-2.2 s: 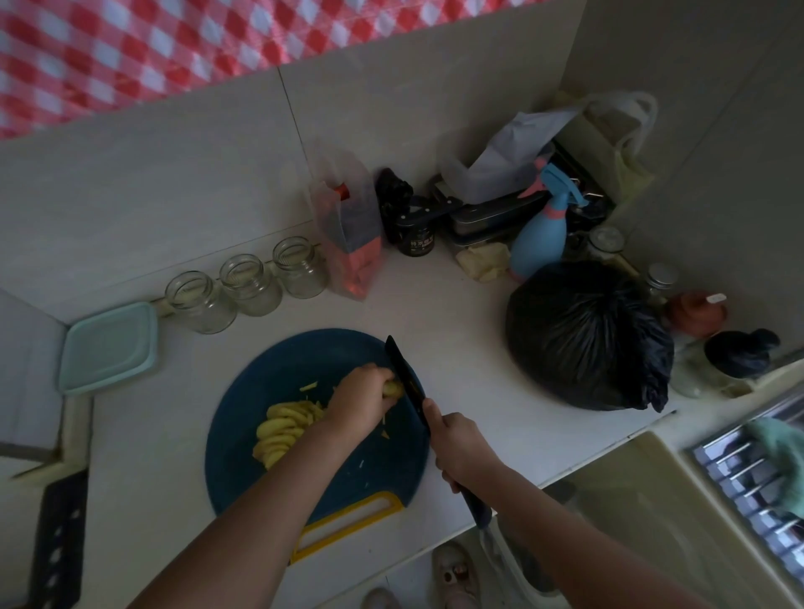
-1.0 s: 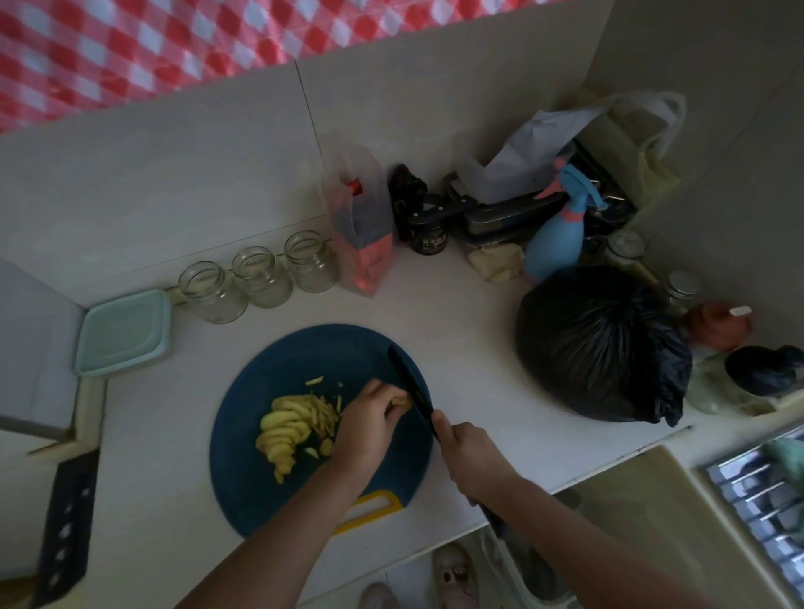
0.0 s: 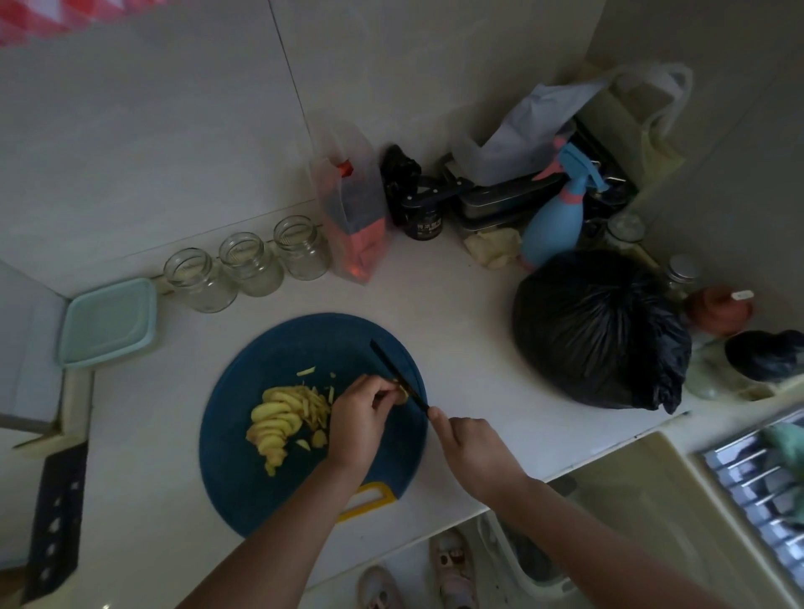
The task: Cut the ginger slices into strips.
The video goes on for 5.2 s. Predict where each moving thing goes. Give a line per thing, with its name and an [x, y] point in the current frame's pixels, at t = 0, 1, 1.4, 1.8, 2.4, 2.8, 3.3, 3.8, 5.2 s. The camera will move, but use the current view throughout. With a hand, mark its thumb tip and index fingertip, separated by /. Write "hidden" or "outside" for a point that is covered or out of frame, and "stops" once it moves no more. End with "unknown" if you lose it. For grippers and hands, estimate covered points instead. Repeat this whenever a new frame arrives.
black kitchen knife: [423, 407] [424, 397] [420, 400] [410, 391] [417, 399] [416, 404] [408, 395] [418, 403] [410, 401]
right hand: [430, 406]/[444, 454] [430, 386]/[440, 432] [426, 396]/[441, 442] [412, 385]/[426, 428] [424, 387]/[436, 435] [418, 391]/[428, 436] [412, 388]/[417, 433] [425, 389]/[433, 435] [415, 386]/[423, 431]

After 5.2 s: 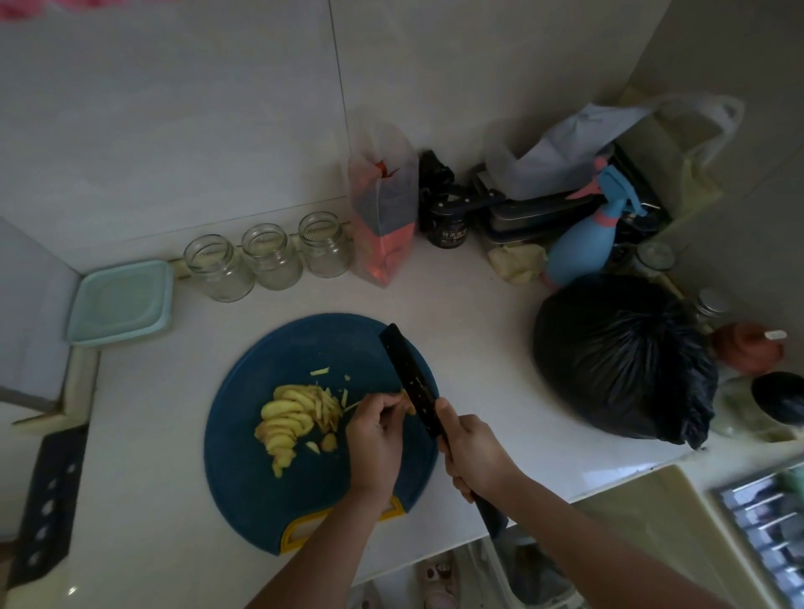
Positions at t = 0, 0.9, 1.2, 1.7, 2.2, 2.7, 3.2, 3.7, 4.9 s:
black kitchen knife: [430, 412] [423, 412] [423, 414] [411, 393] [429, 400] [381, 449] [398, 446] [350, 437] [363, 434]
pile of ginger strips: [329, 408] [329, 408] [329, 408] [329, 408] [329, 408] [329, 408] [339, 391] [341, 392] [365, 383]
left hand: [403, 406]/[405, 403] [403, 405]/[408, 401] [401, 406]/[406, 401] [407, 402]/[407, 403] [362, 399]/[365, 384] [323, 430]/[323, 431] [346, 428]/[350, 403] [290, 405]/[290, 378] [317, 454]/[321, 410]
right hand: [436, 397]/[440, 445] [429, 402]/[429, 445] [428, 396]/[431, 442] [417, 378]/[408, 421] [434, 385]/[437, 437] [389, 440]/[402, 500] [401, 436]/[411, 490] [352, 423]/[361, 473] [368, 418]/[366, 464]

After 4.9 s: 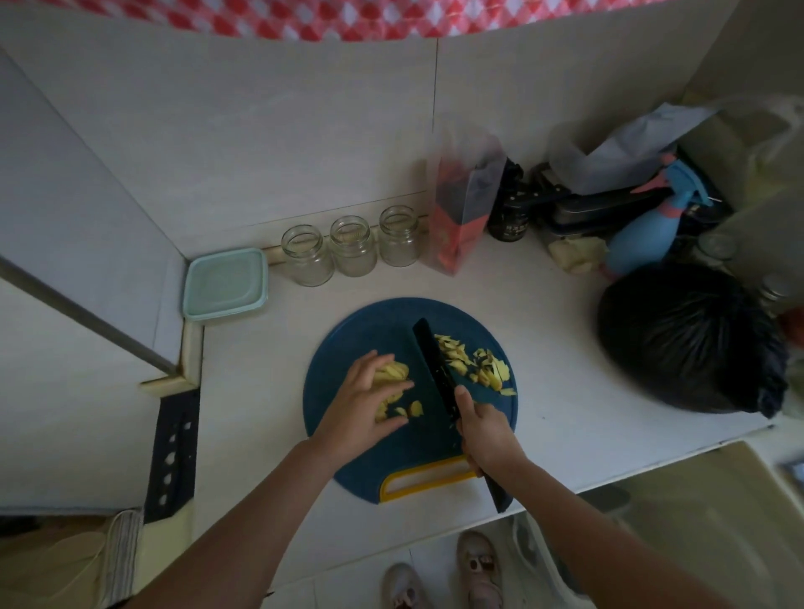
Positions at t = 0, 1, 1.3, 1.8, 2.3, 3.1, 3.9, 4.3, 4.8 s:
black kitchen knife: [452, 399] [455, 380] [455, 381] [458, 385] [458, 386] [493, 366] [447, 399] stops
large pile of ginger slices: [391, 380] [381, 387] [390, 388] [392, 385] [384, 384] [361, 375] stops
left hand: [408, 418]/[410, 379] [379, 429]/[372, 414] [395, 422]/[396, 371] [399, 403]/[401, 366] [384, 394]/[386, 363] [440, 384]/[431, 380] [386, 436]/[374, 404] [386, 430]/[367, 421] [379, 432]/[373, 404]
right hand: [458, 385]/[454, 427] [463, 365]/[459, 402] [463, 365]/[459, 398] [464, 368]/[464, 405] [465, 371]/[466, 409] [496, 351]/[502, 397] [452, 382]/[459, 426] stops

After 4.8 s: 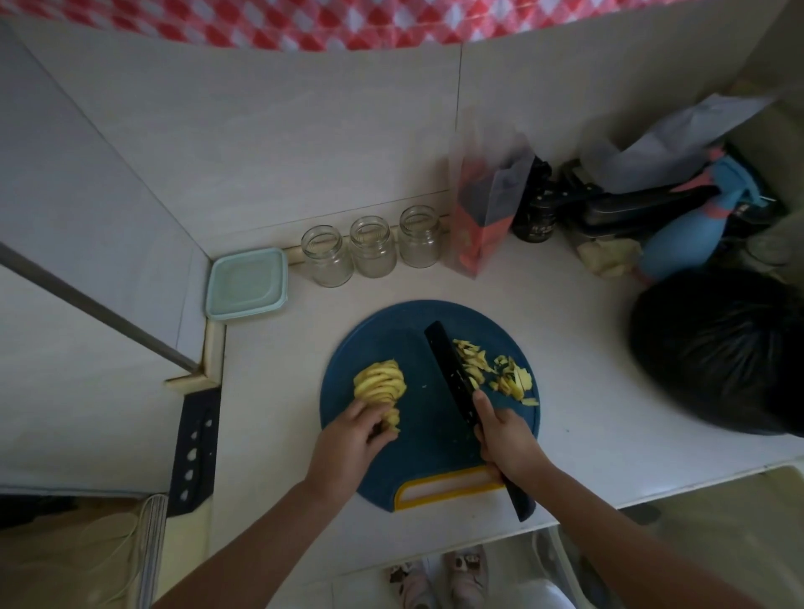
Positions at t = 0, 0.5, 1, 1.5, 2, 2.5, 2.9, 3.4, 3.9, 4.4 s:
small stack of ginger slices: [391, 418] [417, 412] [437, 396] [438, 395] [438, 392] [437, 390] [437, 392] [442, 395] stops
left hand: [396, 438]/[390, 409] [425, 421]/[414, 418] [443, 385]/[428, 378] [435, 382]/[430, 384] [435, 377]/[435, 380] [429, 387]/[418, 374] [434, 377]/[430, 374] [443, 383]/[440, 378] [439, 387]/[440, 384] [434, 389]/[440, 388]
right hand: [475, 390]/[474, 434] [475, 394]/[476, 439] [477, 406]/[483, 459] [472, 413]/[474, 465] [459, 402]/[467, 453] [468, 395]/[469, 438] [468, 398]/[469, 445] [468, 400]/[471, 447] [470, 406]/[484, 456] [462, 416]/[470, 467]

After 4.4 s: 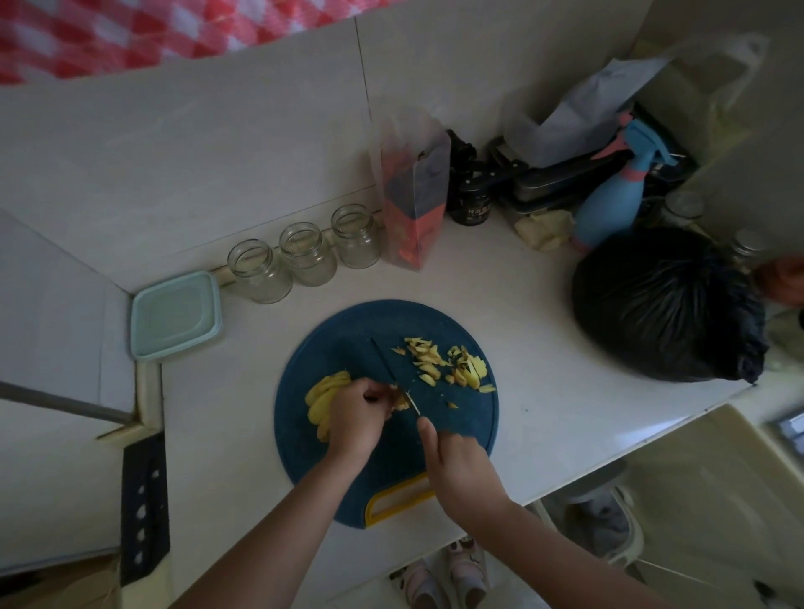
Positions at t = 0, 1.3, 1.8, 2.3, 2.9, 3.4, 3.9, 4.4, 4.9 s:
black kitchen knife: [418, 413] [404, 405] [417, 406] [410, 414] [405, 410] [399, 410] [395, 409] [392, 396] [416, 414]
right hand: [418, 419]/[434, 470] [403, 401]/[406, 452] [427, 409]/[439, 456] [412, 416]/[427, 468] [403, 415]/[413, 469] [398, 412]/[407, 463] [396, 412]/[402, 462] [398, 393]/[399, 437] [421, 410]/[436, 461]

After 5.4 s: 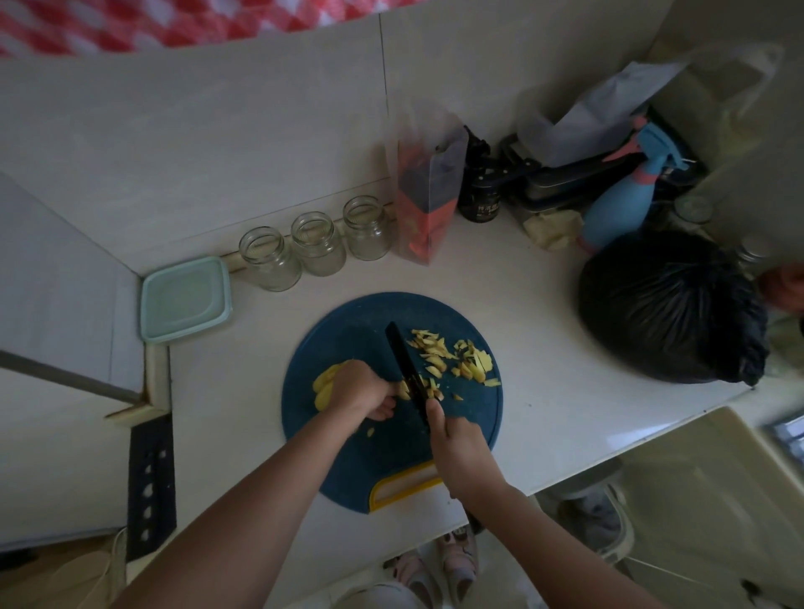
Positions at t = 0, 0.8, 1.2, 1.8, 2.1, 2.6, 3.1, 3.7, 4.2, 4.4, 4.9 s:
black kitchen knife: [422, 403] [415, 409] [418, 391] [419, 417] [432, 415] [428, 414] [427, 417] [433, 406] [433, 409] stops
small stack of ginger slices: [404, 390] [411, 389] [444, 385] stops
small stack of ginger slices: hidden hidden hidden [346, 424] [348, 421] [350, 423] [349, 418] [398, 384] [396, 379] [402, 389] [400, 395]
left hand: [410, 390]/[393, 402] [392, 393]/[391, 405] [395, 393]/[390, 404] [353, 368]/[347, 360] [358, 422]/[343, 408] [356, 436]/[342, 417] [356, 433]/[344, 410] [403, 375]/[391, 396] [411, 391]/[383, 365] [405, 396]/[399, 371] [399, 403]/[397, 391]
right hand: [427, 397]/[437, 451] [419, 408]/[436, 453] [425, 379]/[426, 424] [421, 404]/[433, 451] [436, 398]/[450, 449] [431, 399]/[439, 447] [430, 400]/[438, 446] [439, 395]/[447, 442] [442, 396]/[447, 440] [446, 396]/[456, 441] [438, 409]/[461, 457]

